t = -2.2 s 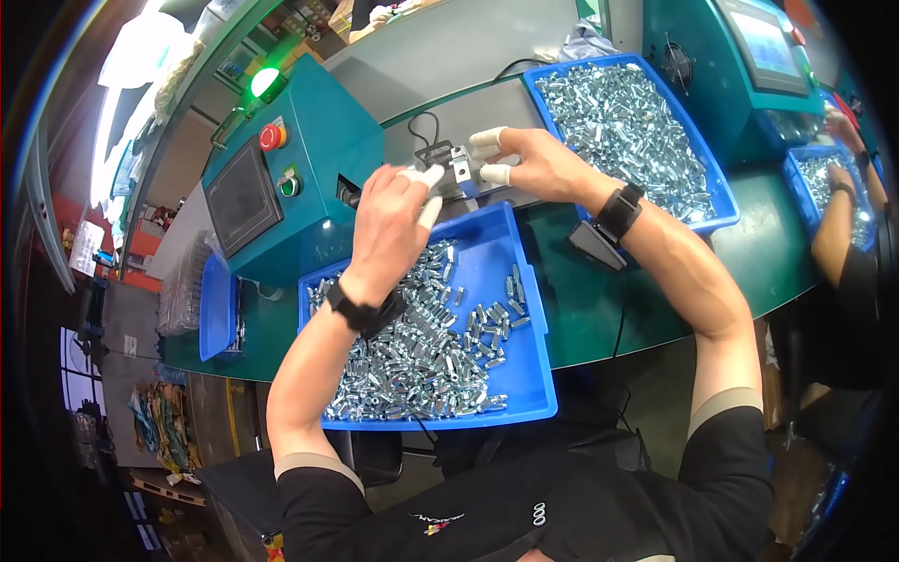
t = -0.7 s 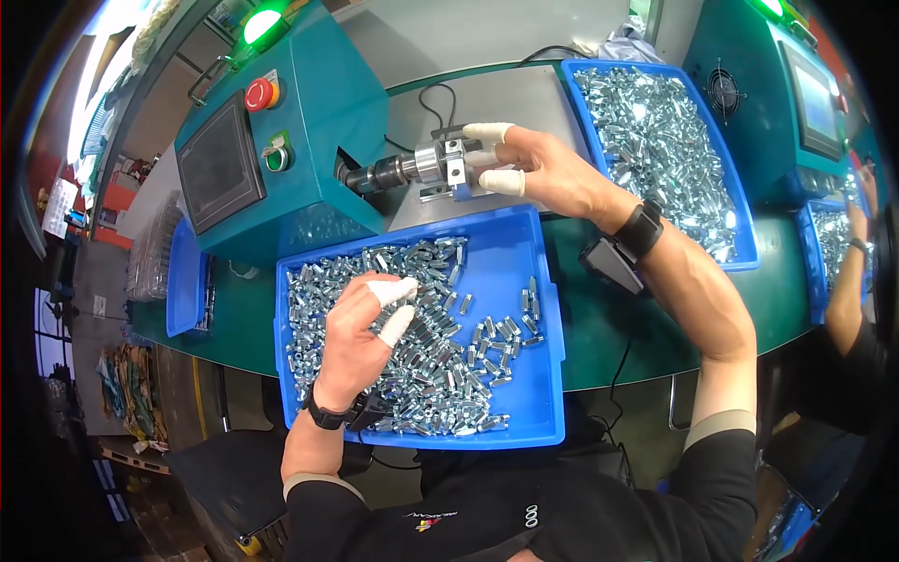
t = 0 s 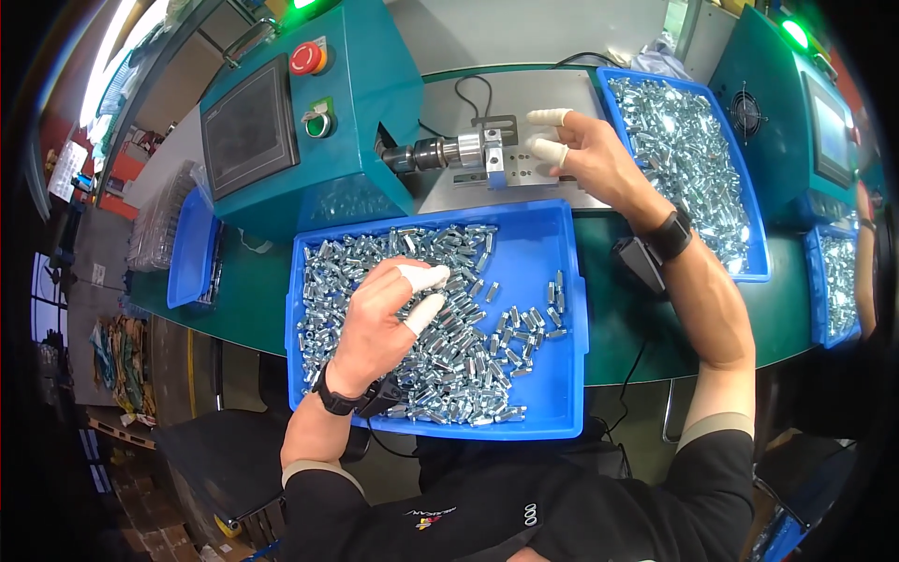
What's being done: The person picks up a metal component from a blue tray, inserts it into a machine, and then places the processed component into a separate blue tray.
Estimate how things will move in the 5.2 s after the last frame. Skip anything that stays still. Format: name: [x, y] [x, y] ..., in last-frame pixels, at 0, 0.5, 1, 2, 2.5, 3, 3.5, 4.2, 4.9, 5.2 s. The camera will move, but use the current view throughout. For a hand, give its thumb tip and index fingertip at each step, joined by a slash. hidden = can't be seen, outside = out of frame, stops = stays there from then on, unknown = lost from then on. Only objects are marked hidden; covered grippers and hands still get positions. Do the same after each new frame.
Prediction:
sliding metal fixture block: [494, 157] [518, 164] [524, 163] [537, 162] [537, 162] [535, 159] [502, 158] [495, 158] [533, 159] [538, 164]
small silver metal fitting: hidden hidden hidden [528, 211] [519, 136] [495, 145] [495, 145] [495, 145] [495, 145] [514, 141]
left hand: [433, 299]/[444, 274] [450, 301]/[460, 277] [467, 306]/[478, 286] [522, 222]/[525, 208] [512, 139]/[517, 129] [485, 201]/[496, 178] [423, 291]/[429, 269] [436, 314]/[444, 290] [454, 318]/[463, 297] [456, 316]/[467, 297]
right hand: [533, 145]/[528, 119] [518, 133]/[528, 112] [511, 130]/[525, 107] [583, 135]/[593, 104] [586, 129]/[590, 104] [552, 170]/[546, 124] [521, 163]/[507, 116] [519, 160]/[507, 126] [535, 127]/[542, 115] [515, 131]/[534, 101]

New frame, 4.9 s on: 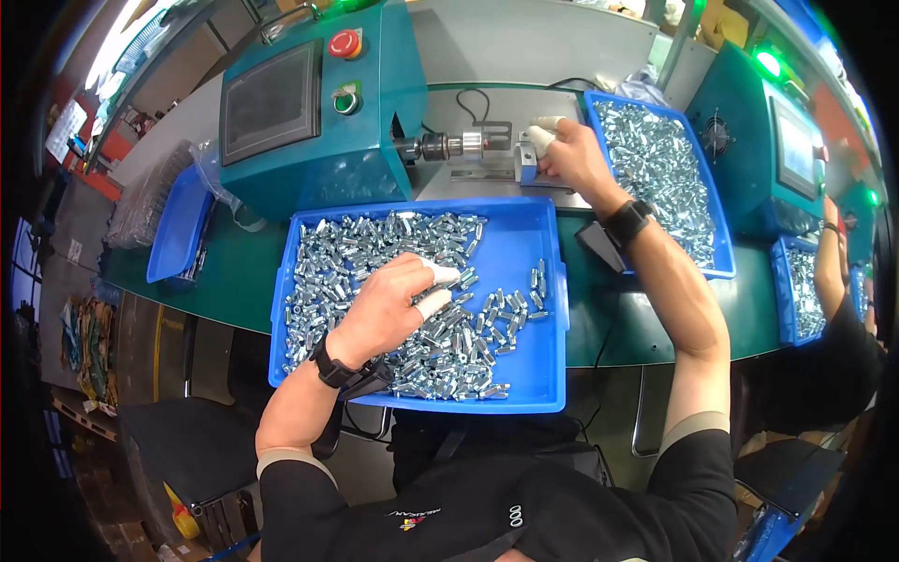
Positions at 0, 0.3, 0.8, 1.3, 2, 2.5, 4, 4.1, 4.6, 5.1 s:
small silver metal fitting: hidden hidden hidden [474, 255] [524, 141] [518, 141] hidden hidden [494, 144] [494, 144]
left hand: [444, 298]/[454, 278] [445, 296]/[457, 279] [458, 290]/[464, 272] [465, 284]/[469, 274] [515, 143]/[521, 131] [513, 143]/[517, 134] unknown
right hand: [527, 135]/[532, 127] [509, 138]/[527, 114] [662, 176]/[679, 149] [559, 174]/[568, 142] [561, 169]/[564, 142] [560, 170]/[563, 145] [557, 177]/[558, 161] [557, 177]/[558, 161] [552, 177]/[554, 144] [530, 162]/[522, 133]

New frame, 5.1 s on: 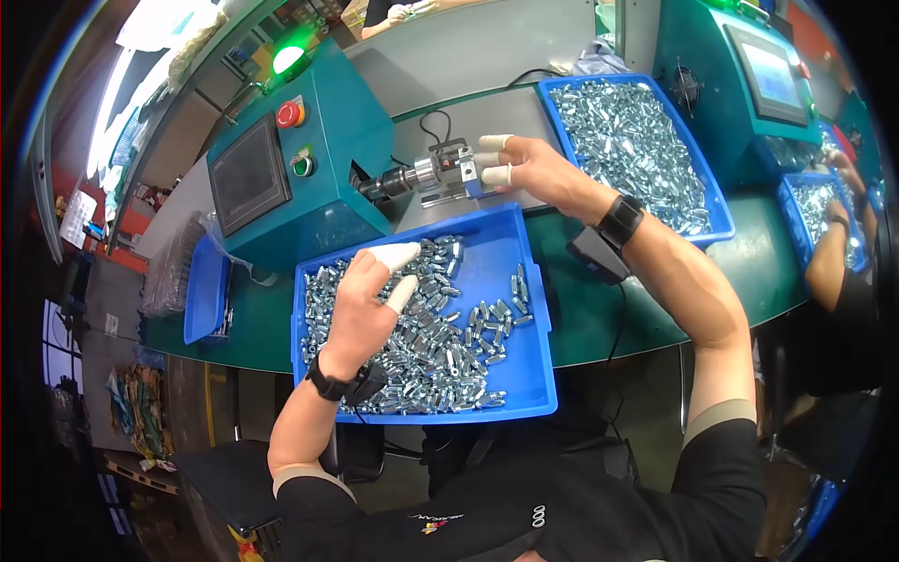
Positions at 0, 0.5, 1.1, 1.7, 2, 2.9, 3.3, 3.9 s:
sliding metal fixture block: [469, 171] [448, 177] [446, 177] [483, 174] stops
small silver metal fitting: hidden hidden hidden hidden [474, 311] [476, 153] [464, 156] hidden
left hand: [411, 282]/[414, 251] [409, 300]/[409, 275] [420, 315]/[422, 292] [466, 328]/[469, 306] [474, 324]/[475, 307] [469, 156]/[471, 146] [460, 161]/[462, 150] [453, 177]/[460, 162]
right hand: [483, 175]/[478, 146] [473, 172]/[465, 151] [470, 174]/[466, 152] [471, 153]/[485, 127] [467, 153]/[480, 126] [543, 172]/[548, 143] [542, 173]/[546, 146] [497, 175]/[496, 142]

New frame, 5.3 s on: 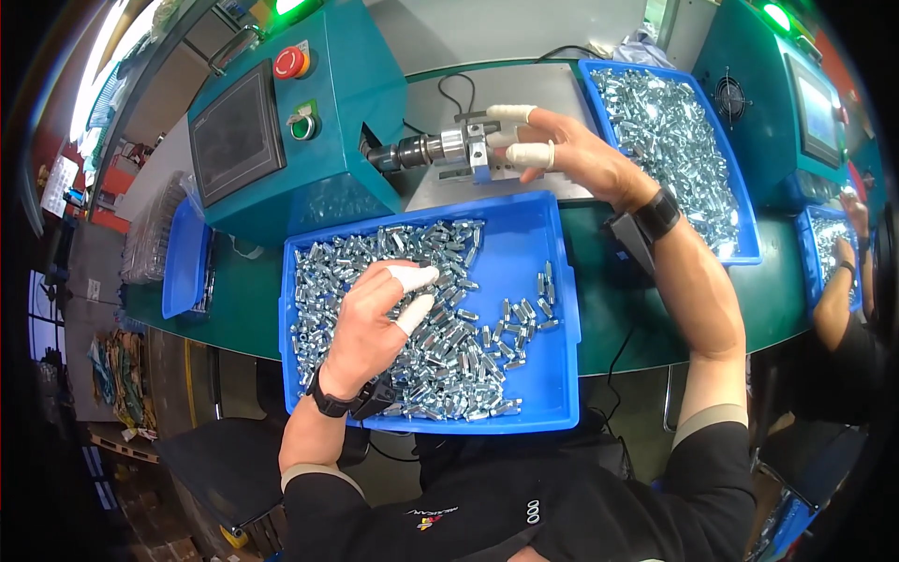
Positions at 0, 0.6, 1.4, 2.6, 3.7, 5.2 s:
sliding metal fixture block: [478, 153] [513, 150] [521, 151] [521, 151] [478, 150] hidden
small silver metal fitting: hidden hidden [487, 288] [498, 134] hidden [487, 130]
left hand: [425, 302]/[431, 277] [464, 325]/[471, 306] [482, 298]/[481, 284] [480, 155]/[491, 138] [456, 310]/[468, 294] [470, 324]/[465, 312]
right hand: [510, 150]/[490, 113] [515, 115]/[516, 101] [647, 153]/[661, 120] [599, 174]/[604, 141] [502, 158]/[492, 111] [497, 121]/[513, 97]

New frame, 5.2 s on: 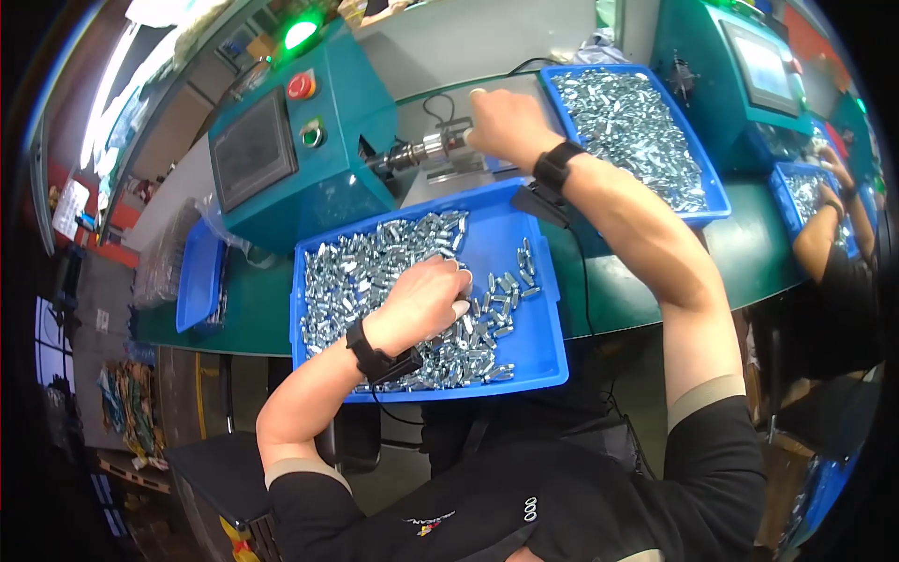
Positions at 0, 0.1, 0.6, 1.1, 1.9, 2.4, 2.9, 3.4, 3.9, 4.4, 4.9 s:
sliding metal fixture block: hidden hidden hidden [485, 151] [485, 151] [485, 150] [471, 150] [456, 152] [456, 153] [485, 150] hidden
small silver metal fitting: [466, 295] [470, 291] [469, 201] [483, 131] [471, 137] [463, 138] [454, 139] [454, 139] [454, 139] [454, 139] [467, 136]
left hand: [464, 307]/[458, 296] [466, 303]/[459, 294] [471, 213]/[467, 201] [480, 134]/[479, 124] [465, 137]/[480, 130] [463, 149]/[479, 128] [423, 268]/[427, 237] [426, 283]/[431, 256] [428, 288]/[433, 259] [452, 314]/[461, 288] [452, 317]/[456, 305]
right hand: [473, 129]/[485, 108] [472, 128]/[481, 108] [626, 142]/[633, 106] [556, 162]/[559, 131] [557, 160]/[560, 135] [521, 153]/[521, 124] [487, 153]/[478, 118] [479, 152]/[467, 126] [481, 153]/[467, 126] [485, 137]/[481, 117] [468, 133]/[483, 108]

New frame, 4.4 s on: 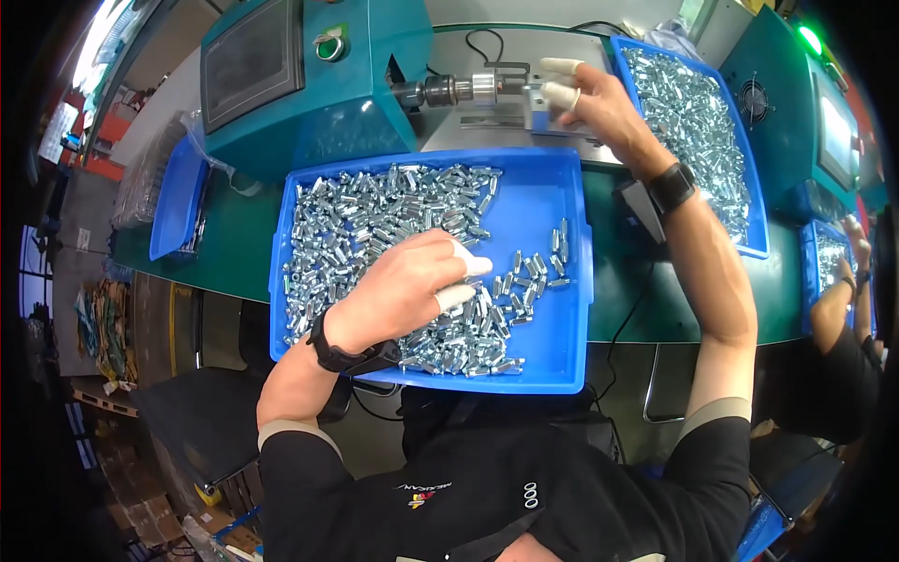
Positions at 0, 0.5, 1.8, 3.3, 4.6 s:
sliding metal fixture block: [537, 107] hidden [534, 110] [528, 105] [509, 103]
small silver metal fitting: hidden [470, 281] [539, 88] [506, 88] hidden
left hand: [464, 290]/[481, 264] [461, 291]/[469, 279] [530, 90]/[537, 81] [452, 246]/[467, 225] [439, 258]/[449, 232]
right hand: [544, 93]/[538, 68] [521, 82]/[543, 59] [626, 159]/[645, 123] [547, 124]/[544, 77] [537, 112]/[527, 75]

